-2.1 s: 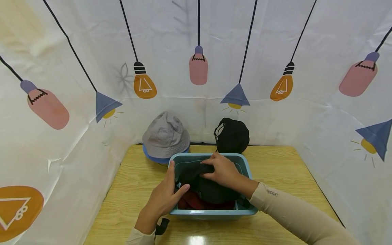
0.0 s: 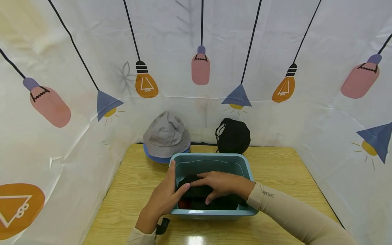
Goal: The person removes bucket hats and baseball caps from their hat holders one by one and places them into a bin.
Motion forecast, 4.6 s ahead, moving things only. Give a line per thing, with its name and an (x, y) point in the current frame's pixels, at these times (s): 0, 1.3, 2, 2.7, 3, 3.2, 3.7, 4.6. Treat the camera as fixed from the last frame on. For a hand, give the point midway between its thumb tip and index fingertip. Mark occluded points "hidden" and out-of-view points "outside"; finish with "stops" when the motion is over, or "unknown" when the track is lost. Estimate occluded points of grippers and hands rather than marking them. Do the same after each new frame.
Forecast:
right hand: (197, 197) (194, 208) (193, 209) (193, 205) (195, 203) (196, 200) (199, 191) (211, 161)

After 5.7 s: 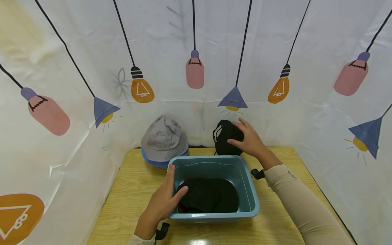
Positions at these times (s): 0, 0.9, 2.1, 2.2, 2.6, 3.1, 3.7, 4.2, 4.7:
black baseball cap with white logo: (228, 138) (229, 138) (231, 137) (231, 137) (234, 138) (238, 138) (246, 133) (245, 129) (244, 130)
right hand: (231, 132) (234, 133) (240, 133) (241, 132) (243, 131) (248, 129) (258, 121) (259, 117) (259, 118)

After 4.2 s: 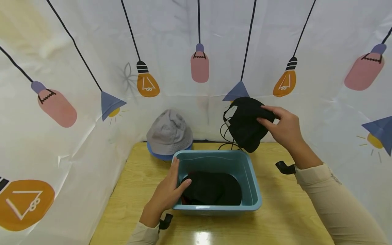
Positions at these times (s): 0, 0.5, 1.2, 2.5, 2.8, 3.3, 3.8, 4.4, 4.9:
black baseball cap with white logo: (248, 123) (246, 124) (242, 135) (226, 160) (226, 163) (225, 168) (222, 173) (220, 175) (218, 178)
right hand: (262, 112) (262, 112) (256, 123) (233, 150) (233, 152) (230, 156) (226, 160) (223, 163) (220, 167)

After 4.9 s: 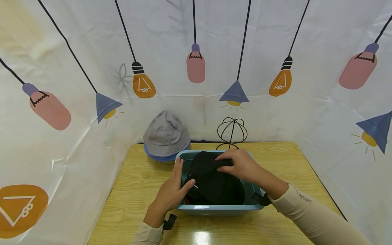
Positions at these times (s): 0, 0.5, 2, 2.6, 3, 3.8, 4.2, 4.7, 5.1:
black baseball cap with white logo: (216, 179) (215, 183) (213, 189) (212, 191) (211, 191) (211, 191) (212, 190) (212, 191) (214, 188)
right hand: (217, 168) (213, 172) (206, 187) (202, 196) (199, 199) (198, 201) (196, 200) (195, 199) (198, 193)

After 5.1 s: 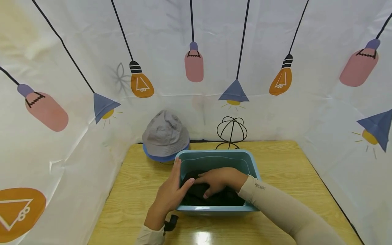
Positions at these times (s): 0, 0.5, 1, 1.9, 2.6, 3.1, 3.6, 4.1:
left hand: (186, 171) (186, 170) (186, 171) (186, 170) (188, 171) (186, 166) (177, 150) (178, 142)
right hand: (197, 193) (210, 187) (226, 182) (244, 174) (240, 177) (243, 176) stops

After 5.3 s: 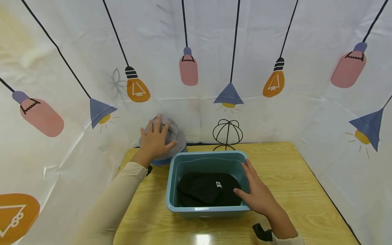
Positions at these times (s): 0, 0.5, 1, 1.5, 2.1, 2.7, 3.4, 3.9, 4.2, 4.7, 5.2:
gray bucket hat: (162, 137) (162, 137) (163, 137) (164, 137) (164, 130) (164, 123) (167, 117) (172, 120) (175, 122) (180, 128) (187, 136)
left hand: (172, 132) (170, 131) (168, 130) (167, 129) (164, 121) (161, 115) (161, 109) (164, 112) (167, 115) (171, 122) (181, 130)

